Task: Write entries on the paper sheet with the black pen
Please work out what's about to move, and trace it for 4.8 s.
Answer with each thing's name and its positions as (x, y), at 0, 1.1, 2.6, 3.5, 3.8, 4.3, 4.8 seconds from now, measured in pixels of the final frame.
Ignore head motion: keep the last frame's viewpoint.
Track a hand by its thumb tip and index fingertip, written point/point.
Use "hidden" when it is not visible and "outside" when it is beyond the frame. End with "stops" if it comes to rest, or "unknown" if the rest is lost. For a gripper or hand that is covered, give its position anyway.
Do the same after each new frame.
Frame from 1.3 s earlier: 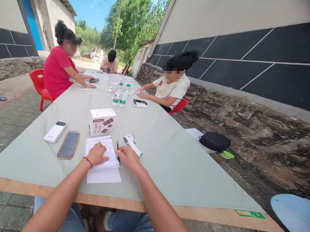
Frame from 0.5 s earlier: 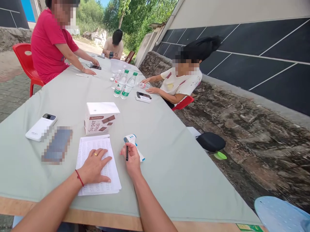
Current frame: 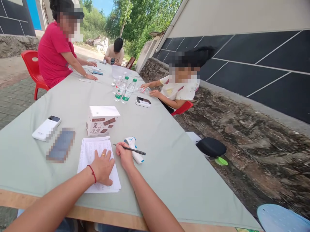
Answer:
black pen: (131, 150) (130, 151) (106, 177) (129, 151) (128, 151) stops
left hand: (111, 185)/(113, 163) (107, 188)/(112, 163) (99, 145)/(98, 142) (113, 171)/(112, 161) stops
right hand: (117, 145)/(118, 145) (116, 148)/(116, 148) (97, 172)/(98, 166) (115, 149)/(114, 148) (115, 149)/(114, 149) stops

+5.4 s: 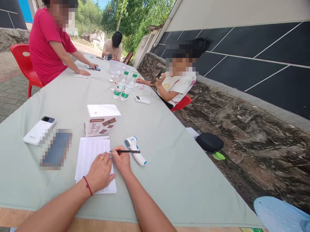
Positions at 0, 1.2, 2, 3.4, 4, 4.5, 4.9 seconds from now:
black pen: (126, 151) (126, 151) (128, 152) (93, 162) stops
Super Meal box: (102, 121) (102, 121) (102, 121) (100, 121) (104, 134) (102, 130) (102, 129)
white and blue infrared thermometer: (135, 150) (135, 150) (135, 150) (135, 150) (135, 150) (135, 137) (120, 145)
left hand: (115, 175)/(114, 163) (115, 175)/(112, 164) (114, 175)/(112, 163) (92, 140)/(82, 127) (98, 144)/(89, 136) (98, 143)/(86, 128) (97, 142)/(87, 125)
right hand: (114, 151)/(114, 153) (115, 151)/(114, 152) (116, 150)/(115, 151) (105, 130)/(109, 125) (120, 136)/(122, 131) (132, 142)/(131, 144) (114, 151)/(112, 149)

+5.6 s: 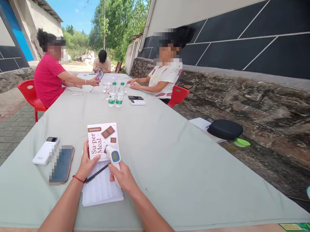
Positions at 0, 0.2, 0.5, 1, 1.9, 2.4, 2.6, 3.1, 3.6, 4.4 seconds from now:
black pen: (97, 173) (97, 173) (97, 173) (97, 173) (97, 173) (99, 170) (120, 152) (130, 159) (126, 160) (126, 160)
Super Meal box: (103, 141) (102, 141) (103, 141) (102, 140) (100, 136) (99, 134) (100, 135) (102, 134) stops
white and blue infrared thermometer: (114, 158) (114, 158) (114, 158) (113, 153) (132, 154) (135, 160) stops
right hand: (110, 164)/(110, 167) (110, 164)/(110, 167) (110, 164)/(110, 167) (111, 162)/(110, 153) (137, 160)/(137, 155) (112, 167)/(110, 169) (123, 159)/(123, 159) (118, 159)/(119, 159) (117, 161)/(117, 161) (118, 161)/(117, 162)

